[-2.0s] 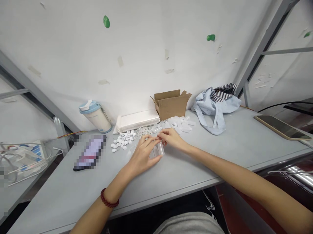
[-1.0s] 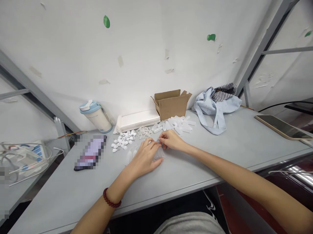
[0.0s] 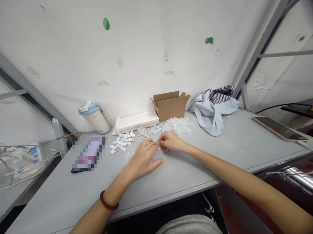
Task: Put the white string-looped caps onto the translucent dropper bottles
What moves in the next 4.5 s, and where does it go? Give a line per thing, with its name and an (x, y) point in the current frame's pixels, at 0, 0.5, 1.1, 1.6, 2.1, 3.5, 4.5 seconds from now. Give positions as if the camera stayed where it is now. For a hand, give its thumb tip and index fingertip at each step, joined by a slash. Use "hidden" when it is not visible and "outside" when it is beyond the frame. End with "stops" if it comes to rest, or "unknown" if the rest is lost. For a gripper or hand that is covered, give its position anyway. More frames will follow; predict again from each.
translucent dropper bottle: hidden hidden hidden (161, 131) (160, 130) (156, 133) (155, 134)
white string-looped cap: hidden hidden hidden hidden (139, 131) (148, 133) (146, 133)
left hand: (163, 161)/(163, 150) (145, 138)/(147, 139) (136, 135)/(141, 134) (139, 141)/(146, 140) (138, 134)/(143, 130) (147, 136)/(150, 132) (145, 133)/(148, 135)
right hand: (161, 145)/(160, 146) (162, 132)/(160, 133) (161, 133)/(155, 133) (165, 134)/(161, 136) (168, 134)/(160, 136) (158, 135)/(157, 130) (158, 136)/(157, 130)

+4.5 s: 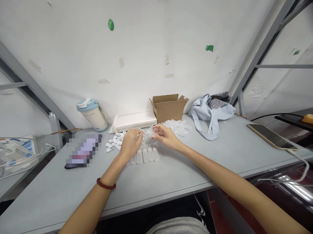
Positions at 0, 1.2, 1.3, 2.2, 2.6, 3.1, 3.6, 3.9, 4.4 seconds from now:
left hand: (141, 132)/(144, 135) (141, 131)/(144, 134) (140, 131)/(143, 134) (145, 134)/(148, 137) (140, 132)/(143, 135) (143, 133)/(146, 135) (147, 135)/(150, 136) (147, 136)/(150, 137) (148, 134)/(149, 141)

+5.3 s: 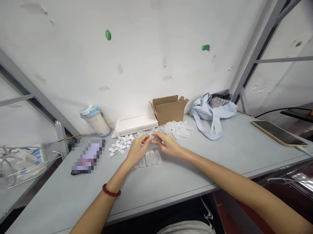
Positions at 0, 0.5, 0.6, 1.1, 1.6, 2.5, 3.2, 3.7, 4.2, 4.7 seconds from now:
translucent dropper bottle: (153, 139) (154, 140) (153, 139) (154, 137) (156, 141) (162, 152) (162, 154) stops
white string-looped cap: (151, 136) (151, 137) (150, 137) (152, 135) (155, 134) hidden hidden (160, 149) stops
white string-looped cap: hidden hidden hidden hidden hidden hidden hidden hidden (143, 143) (140, 134)
left hand: (151, 137)/(154, 142) (153, 137)/(153, 141) (152, 137)/(152, 143) (150, 139)/(153, 137) (159, 145)/(159, 135) (169, 160)/(166, 149) (166, 162)/(164, 152) (143, 138)/(142, 139) (141, 146)/(144, 144) (140, 136)/(141, 135)
right hand: (155, 141)/(150, 137) (153, 144)/(152, 138) (152, 143)/(151, 137) (154, 138)/(153, 134) (154, 137)/(155, 137) (155, 137)/(167, 149) (154, 139)/(166, 153) (157, 134)/(164, 145) (169, 128)/(171, 133) (177, 127)/(175, 129)

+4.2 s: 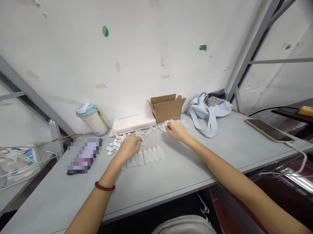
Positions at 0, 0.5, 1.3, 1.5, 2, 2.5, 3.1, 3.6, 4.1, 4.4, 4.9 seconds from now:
translucent dropper bottle: hidden (173, 132) (167, 131) (158, 131) (153, 137) stops
white string-looped cap: (141, 141) (138, 133) (143, 133) (147, 135) (148, 137) (149, 137) (149, 136) (150, 136) (151, 134) (151, 136) (150, 133)
left hand: (139, 144)/(142, 142) (138, 134)/(139, 134) (146, 134)/(145, 136) (149, 135)/(149, 138) (151, 137)/(151, 141) (151, 138)/(151, 140) (150, 135)/(151, 137) (152, 136)/(151, 137) (149, 133)/(148, 135) (152, 135)/(151, 141) (151, 133)/(154, 135)
right hand: (167, 126)/(169, 131) (175, 125)/(173, 127) (170, 134)/(168, 131) (161, 135)/(158, 128) (157, 140)/(152, 135) (156, 140)/(151, 135) (154, 139)/(149, 135) (152, 141)/(151, 139) (154, 138)/(156, 135) (150, 142)/(153, 138) (152, 140)/(148, 135)

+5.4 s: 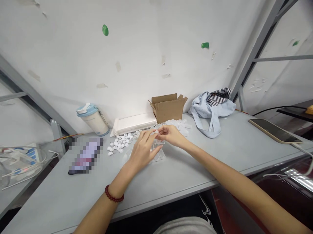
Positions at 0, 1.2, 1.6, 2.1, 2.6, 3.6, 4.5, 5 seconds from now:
translucent dropper bottle: (158, 138) (166, 152) stops
white string-looped cap: (157, 131) hidden hidden (163, 147) stops
translucent dropper bottle: hidden hidden hidden hidden (164, 129) (163, 129) (150, 138) (152, 135)
white string-looped cap: hidden hidden hidden hidden (140, 141) (141, 138) (146, 137) (149, 132)
left hand: (160, 144)/(160, 135) (168, 156)/(167, 151) (167, 152)/(166, 147) (135, 140)/(138, 140) (138, 144)/(141, 144) (140, 139)/(141, 139) (145, 136)/(148, 136) (148, 137)/(153, 132)
right hand: (156, 138)/(156, 135) (168, 149)/(172, 152) (170, 149)/(172, 152) (167, 134)/(165, 135) (171, 128)/(164, 126) (163, 132)/(161, 131) (151, 144)/(151, 139) (153, 140)/(149, 132)

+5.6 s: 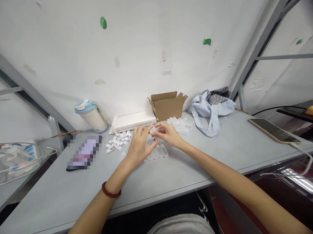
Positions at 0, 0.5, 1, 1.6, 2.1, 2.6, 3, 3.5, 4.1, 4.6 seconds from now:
translucent dropper bottle: (153, 131) (158, 134) (160, 134) (170, 148) stops
white string-looped cap: (152, 127) (157, 128) (159, 127) (168, 141) (167, 141) (166, 143) (166, 144) (166, 144) (166, 144) hidden
white string-looped cap: hidden hidden hidden hidden hidden hidden hidden (142, 132) (142, 127) (149, 130)
left hand: (157, 140)/(155, 125) (160, 137)/(156, 128) (161, 138)/(160, 127) (172, 154)/(170, 144) (172, 154)/(169, 144) (160, 139)/(158, 133) (139, 136)/(144, 135) (139, 134)/(144, 133) (143, 129)/(142, 125) (149, 131)/(151, 130)
right hand: (152, 134)/(153, 129) (153, 133)/(158, 129) (154, 132)/(160, 132) (170, 142)/(173, 144) (171, 146)/(173, 147) (168, 141)/(172, 143) (165, 132)/(154, 132) (166, 132)/(156, 133) (157, 130)/(154, 127) (150, 137)/(152, 138)

